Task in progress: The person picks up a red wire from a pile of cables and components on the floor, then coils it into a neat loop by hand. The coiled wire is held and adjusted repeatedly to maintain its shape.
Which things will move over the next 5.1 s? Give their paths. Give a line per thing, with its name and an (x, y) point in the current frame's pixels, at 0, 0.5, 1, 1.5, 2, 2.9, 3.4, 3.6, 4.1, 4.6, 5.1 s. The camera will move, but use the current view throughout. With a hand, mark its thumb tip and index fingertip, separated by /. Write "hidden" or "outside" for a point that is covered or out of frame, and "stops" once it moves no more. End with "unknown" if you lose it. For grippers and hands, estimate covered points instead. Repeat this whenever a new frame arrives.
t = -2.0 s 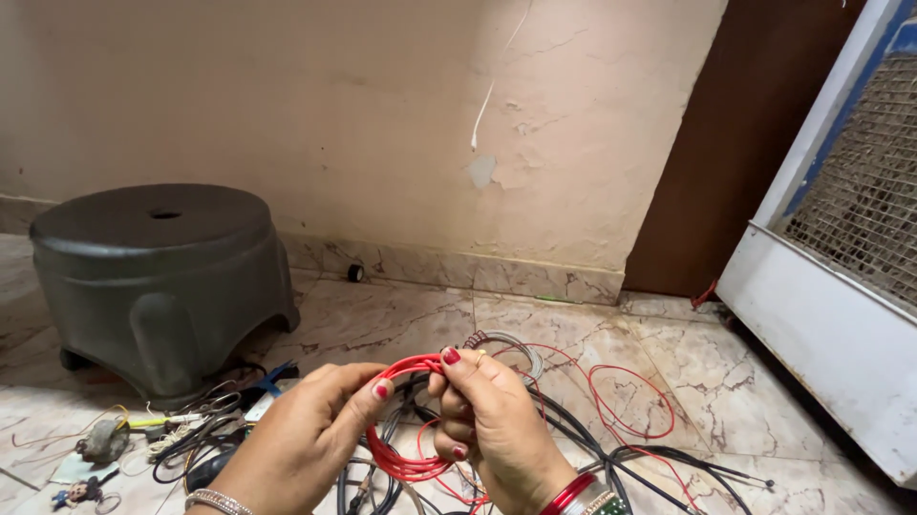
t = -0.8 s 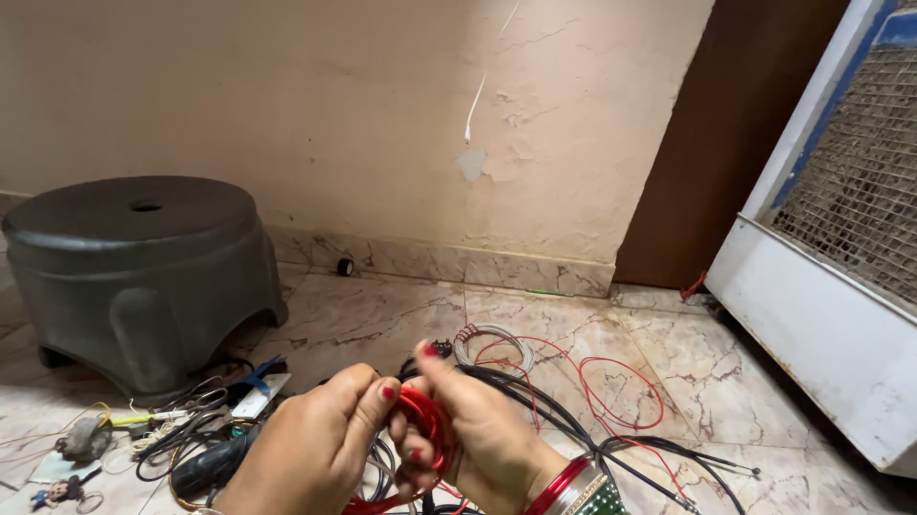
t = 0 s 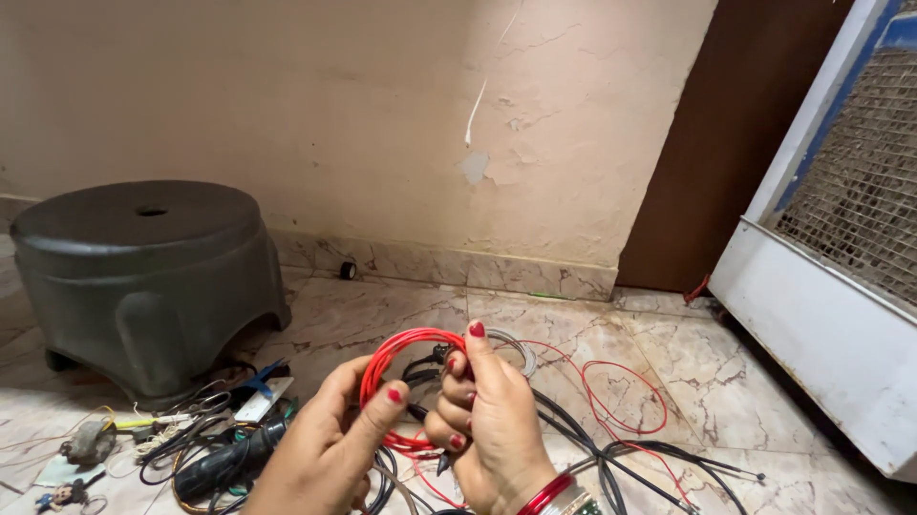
red wire coil: (413, 392) (386, 413) (384, 440) (397, 416) (412, 380) (393, 457) (414, 406) (422, 391) (375, 411) (366, 472) (401, 396)
left hand: (392, 392)/(392, 367) (328, 358)/(363, 383) (365, 364)/(380, 410) (366, 376)/(382, 396) (335, 367)/(367, 385) (370, 398)/(363, 400) (353, 366)/(383, 397) (369, 380)/(392, 394) (320, 364)/(348, 395) (373, 398)/(357, 403) (354, 375)/(373, 396)
right hand: (484, 328)/(462, 369) (457, 355)/(425, 395) (443, 337)/(389, 415) (444, 341)/(439, 389) (482, 323)/(461, 367) (450, 345)/(400, 431) (460, 336)/(459, 381) (472, 327)/(466, 371) (442, 350)/(407, 398) (389, 381)/(368, 424) (456, 346)/(441, 377)

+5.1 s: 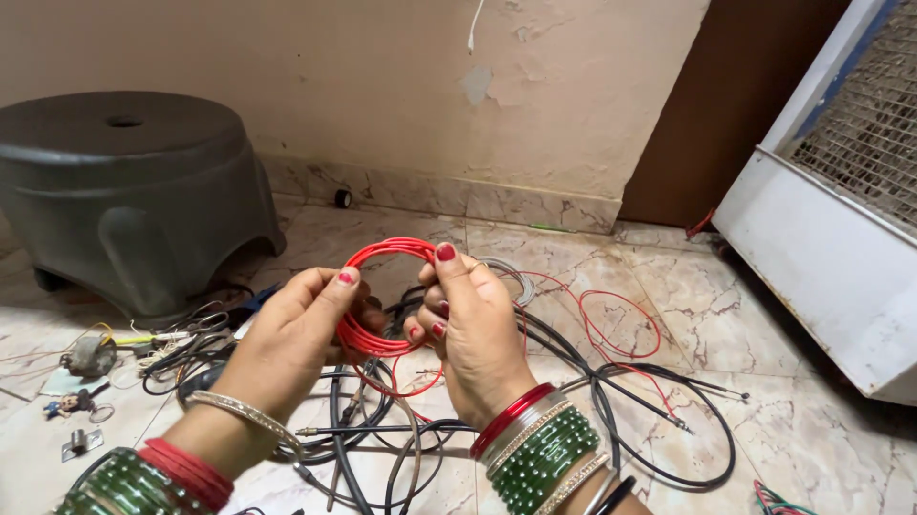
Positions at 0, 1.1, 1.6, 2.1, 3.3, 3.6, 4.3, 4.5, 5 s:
red wire coil: (391, 298) (390, 308) (381, 306) (379, 346) (378, 305) (334, 316) (397, 307) (397, 302) (374, 328)
left hand: (343, 276)/(363, 299) (346, 277)/(363, 313) (325, 272)/(363, 298) (371, 288)/(358, 306) (294, 266)/(348, 295) (262, 243)/(294, 297) (318, 240)/(365, 280) (326, 252)/(381, 291) (335, 269)/(348, 304)
right hand: (448, 247)/(432, 278) (432, 244)/(429, 289) (452, 244)/(428, 287) (417, 241)/(392, 320) (466, 240)/(439, 298) (415, 251)/(376, 313) (455, 231)/(447, 290) (471, 231)/(452, 289) (474, 228)/(404, 274)

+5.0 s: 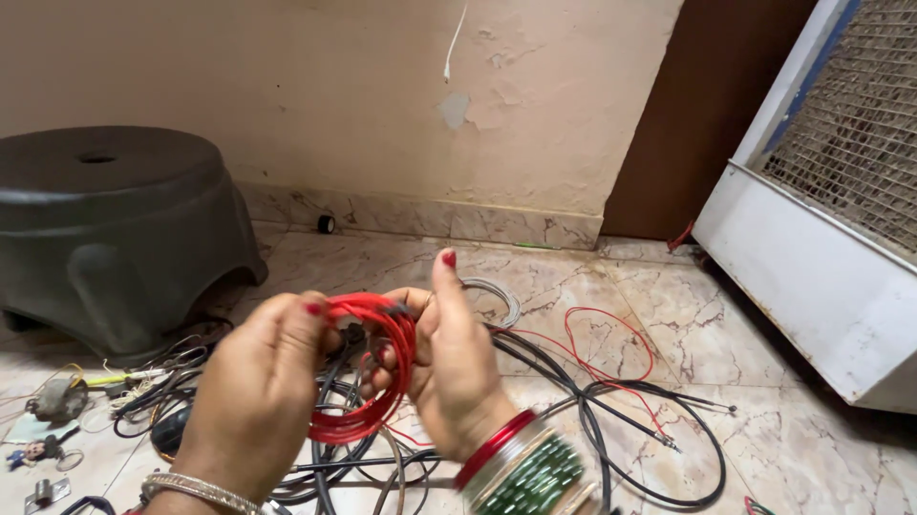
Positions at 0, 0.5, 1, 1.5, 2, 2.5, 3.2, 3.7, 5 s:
red wire coil: (354, 366) (357, 397) (358, 324) (351, 363) (380, 323) (330, 327) (367, 360) (419, 318) (393, 322)
left hand: (312, 306)/(327, 341) (354, 331)/(354, 361) (285, 286)/(326, 324) (314, 303)/(319, 326) (310, 287)/(353, 329) (273, 278)/(299, 317) (336, 299)/(364, 335) (333, 317)/(358, 350) (338, 343)/(372, 343)
right hand: (454, 259)/(384, 309) (367, 316)/(385, 379) (436, 258)/(411, 310) (389, 275)/(356, 345) (441, 257)/(427, 308) (409, 272)/(359, 314) (414, 273)/(420, 331) (479, 248)/(473, 300) (474, 291)/(437, 331)

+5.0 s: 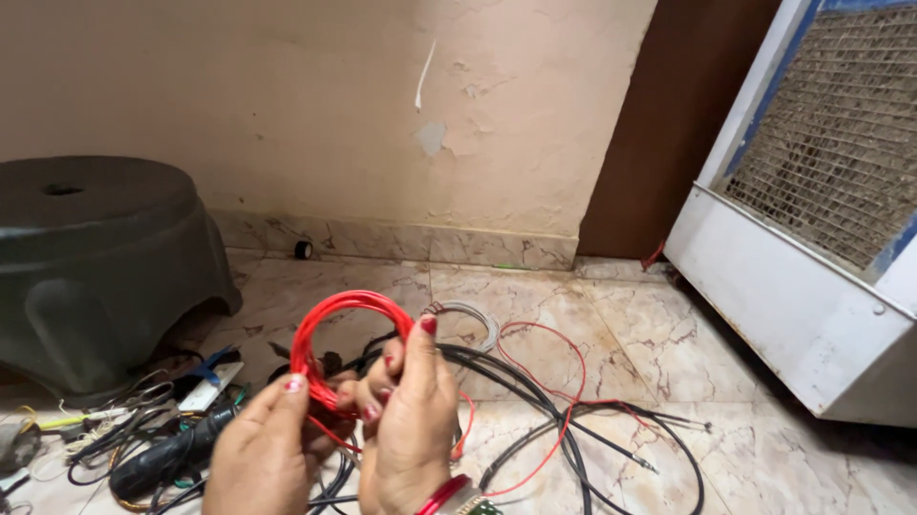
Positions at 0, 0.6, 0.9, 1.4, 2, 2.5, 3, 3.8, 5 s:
red wire coil: (352, 353) (298, 400) (324, 434) (349, 400) (294, 257) hidden hidden hidden (278, 335)
left hand: (296, 377)/(333, 375) (246, 373)/(244, 357) (288, 405)/(290, 372) (296, 384)/(314, 379) (189, 216)/(239, 214) unknown
right hand: (434, 320)/(397, 362) (391, 316)/(328, 375) (347, 336)/(341, 398) (393, 313)/(385, 369) (360, 71)/(365, 203) unknown

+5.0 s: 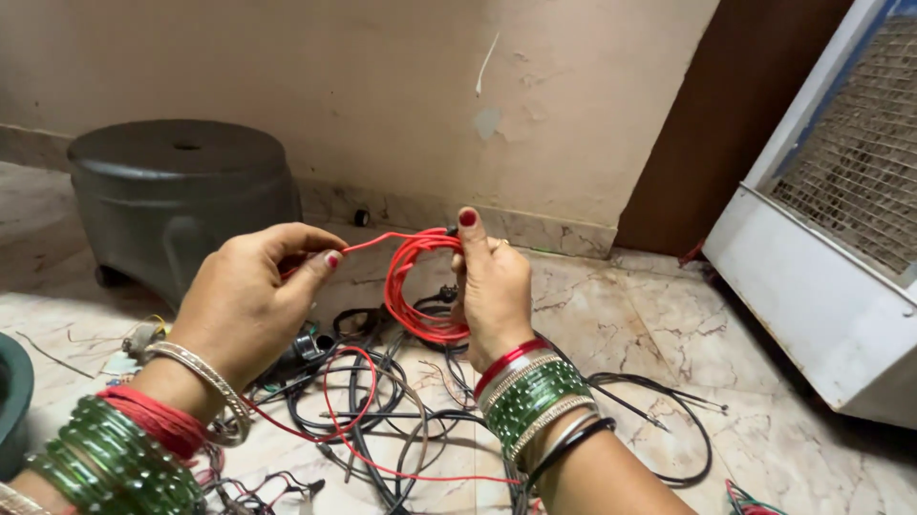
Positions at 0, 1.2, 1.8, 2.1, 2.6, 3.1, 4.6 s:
red wire coil: (430, 286) (416, 286) (390, 293) (349, 291) (364, 338) (365, 304) (389, 288)
left hand: (332, 258)/(333, 251) (367, 273)/(373, 259) (336, 262)/(352, 289) (286, 241)/(317, 276) (352, 272)/(342, 287) (324, 258)/(351, 282) (338, 263)/(349, 293)
right hand: (470, 214)/(465, 262) (473, 205)/(460, 261) (470, 229)/(437, 278) (437, 233)/(394, 281) (397, 221)/(368, 300) (410, 210)/(425, 276) (426, 202)/(427, 257)

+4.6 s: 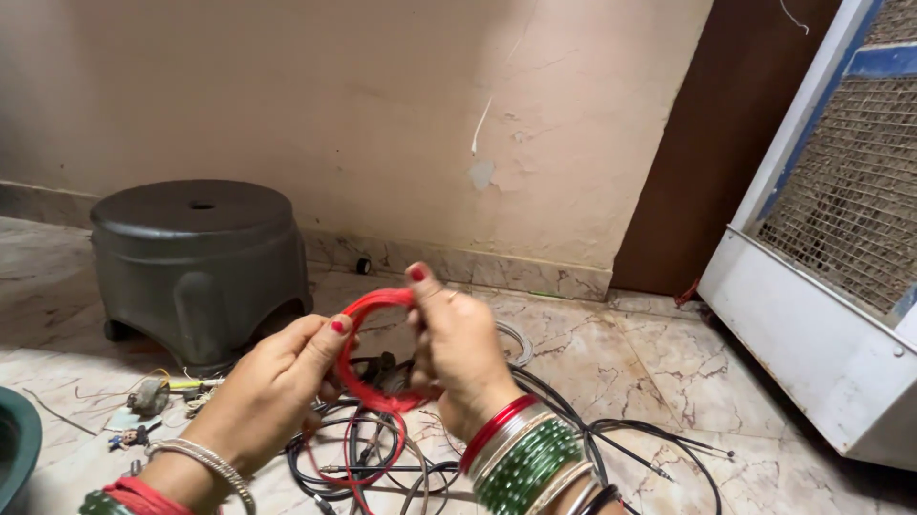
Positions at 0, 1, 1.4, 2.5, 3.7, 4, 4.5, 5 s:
red wire coil: (387, 351) (329, 349) (379, 406) (400, 338) (365, 379) (367, 384) (395, 325) (342, 355)
left hand: (339, 327)/(349, 355) (260, 316)/(293, 332) (355, 344)/(352, 347) (319, 319)/(337, 327) (336, 314)/(342, 328) (338, 322)/(341, 332) (341, 306)/(371, 333) (292, 303)/(307, 329)
right hand: (421, 269)/(423, 320) (420, 285)/(346, 325) (391, 286)/(370, 366) (462, 252)/(447, 317) (384, 278)/(355, 337) (371, 280)/(381, 351) (462, 249)/(445, 309) (432, 294)/(362, 327)

